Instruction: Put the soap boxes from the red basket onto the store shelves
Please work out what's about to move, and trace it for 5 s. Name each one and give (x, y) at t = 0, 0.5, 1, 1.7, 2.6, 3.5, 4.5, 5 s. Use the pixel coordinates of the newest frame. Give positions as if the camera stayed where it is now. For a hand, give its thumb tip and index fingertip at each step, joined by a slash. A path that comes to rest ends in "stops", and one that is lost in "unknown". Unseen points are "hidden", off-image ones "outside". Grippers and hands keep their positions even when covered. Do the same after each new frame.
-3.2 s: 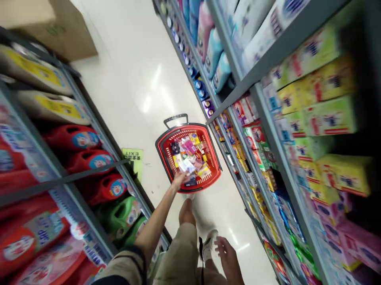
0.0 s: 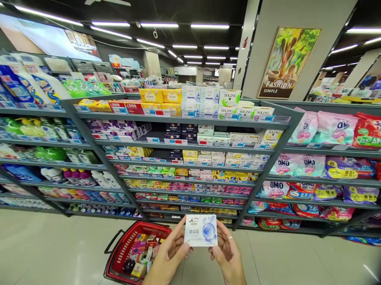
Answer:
white soap box with blue bubble design: (201, 230) (220, 224) (212, 218) (269, 216) (200, 207) (248, 169) (223, 194) (229, 185)
left hand: (185, 239)/(184, 215) (208, 230)/(208, 208) unknown
right hand: (214, 243)/(215, 223) (236, 237)/(234, 221) (226, 226)/(224, 214) (287, 224)/(272, 211) (210, 218)/(213, 205) (258, 176)/(255, 168) (231, 198)/(230, 194) (238, 190)/(238, 184)

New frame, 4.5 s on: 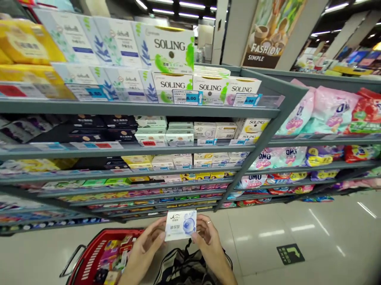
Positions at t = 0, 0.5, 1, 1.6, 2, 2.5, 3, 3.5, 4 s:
white soap box with blue bubble design: (181, 225) (189, 214) (238, 188) (226, 167) (226, 160) (225, 159) (222, 158) stops
left hand: (164, 230)/(165, 216) (172, 219)/(174, 207) (231, 192)/(224, 183) (220, 172)/(218, 164) (222, 172)/(219, 160) (221, 172)/(217, 159) (224, 172)/(219, 159) (225, 173)/(218, 158) (225, 173)/(220, 163)
right hand: (192, 232)/(193, 219) (200, 223)/(204, 206) (249, 193)/(245, 183) (236, 174)/(234, 165) (235, 170)/(236, 159) (234, 168)/(235, 156) (229, 170)/(230, 157) (228, 170)/(227, 158) (232, 171)/(229, 163)

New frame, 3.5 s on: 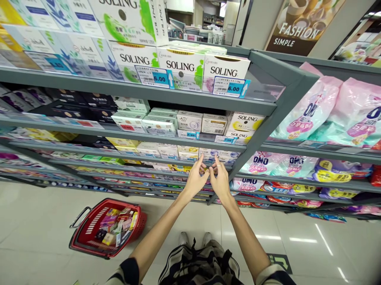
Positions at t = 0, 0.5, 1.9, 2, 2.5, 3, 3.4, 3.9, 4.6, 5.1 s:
left hand: (208, 170)/(204, 153) (208, 171)/(206, 159) (199, 161)/(200, 159) (199, 162)/(199, 160) (225, 173)/(220, 159) (229, 174)/(218, 158) stops
right hand: (212, 168)/(214, 155) (217, 169)/(215, 161) (215, 163)/(213, 160) (216, 164)/(214, 161) (237, 167)/(237, 162) (241, 164)/(247, 158) (239, 162)/(242, 155) stops

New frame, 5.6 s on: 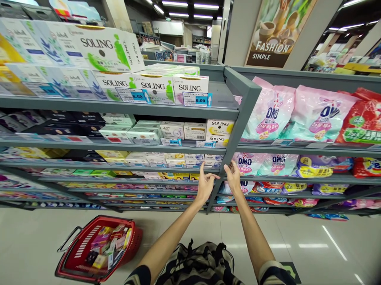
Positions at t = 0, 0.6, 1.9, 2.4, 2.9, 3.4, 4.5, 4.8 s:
white soap box with green and blue leaves: hidden hidden hidden hidden (102, 251) (36, 246) outside outside
left hand: (214, 175)/(203, 162) (208, 176)/(199, 164) (81, 281)/(80, 284) (99, 258)/(96, 261) (106, 250)/(103, 254) (21, 251)/(36, 252) outside outside

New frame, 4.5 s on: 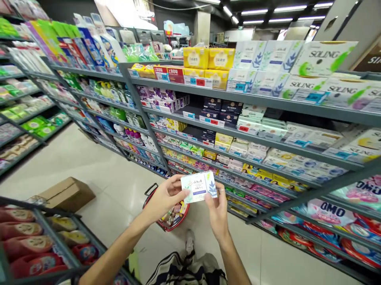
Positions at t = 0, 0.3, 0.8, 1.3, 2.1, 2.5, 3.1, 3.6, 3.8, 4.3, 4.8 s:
white soap box with green and blue leaves: (199, 187) (216, 191) (171, 164) (149, 164) (142, 164) (151, 177) (189, 198) (197, 209) (187, 204) (150, 190) (139, 191)
left hand: (192, 190)/(190, 178) (199, 191)/(203, 165) (155, 167)/(165, 150) (133, 167)/(146, 155) (126, 168)/(138, 155) (138, 180)/(150, 169) (176, 205)/(180, 183) (184, 217)/(186, 190) (173, 206)/(178, 186) (136, 190)/(150, 178) (125, 191)/(141, 187)
right hand: (206, 194)/(210, 183) (216, 209)/(237, 178) (166, 175)/(192, 155) (149, 170)/(169, 156) (143, 171)/(161, 158) (151, 183)/(170, 171) (194, 209)/(207, 190) (203, 224)/(216, 199) (190, 215)/(205, 195) (147, 199)/(170, 187) (139, 196)/(159, 184)

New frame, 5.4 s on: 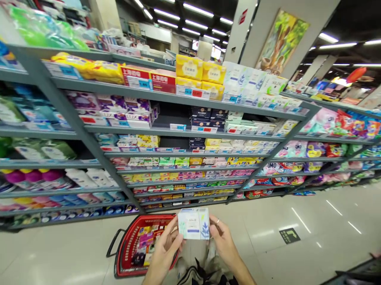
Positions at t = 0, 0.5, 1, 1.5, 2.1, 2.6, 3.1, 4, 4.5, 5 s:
white soap box with green and blue leaves: (194, 224) (235, 207) (280, 192) (291, 147) (263, 172) (248, 184) (293, 181) (270, 192) (244, 208) (252, 217)
left hand: (182, 232)/(180, 214) (230, 212)/(219, 200) (282, 199)/(264, 186) (295, 155)/(275, 141) unknown
right hand: (210, 226)/(202, 216) (251, 209)/(243, 206) (295, 195)/(280, 189) (303, 153)/(293, 141) unknown

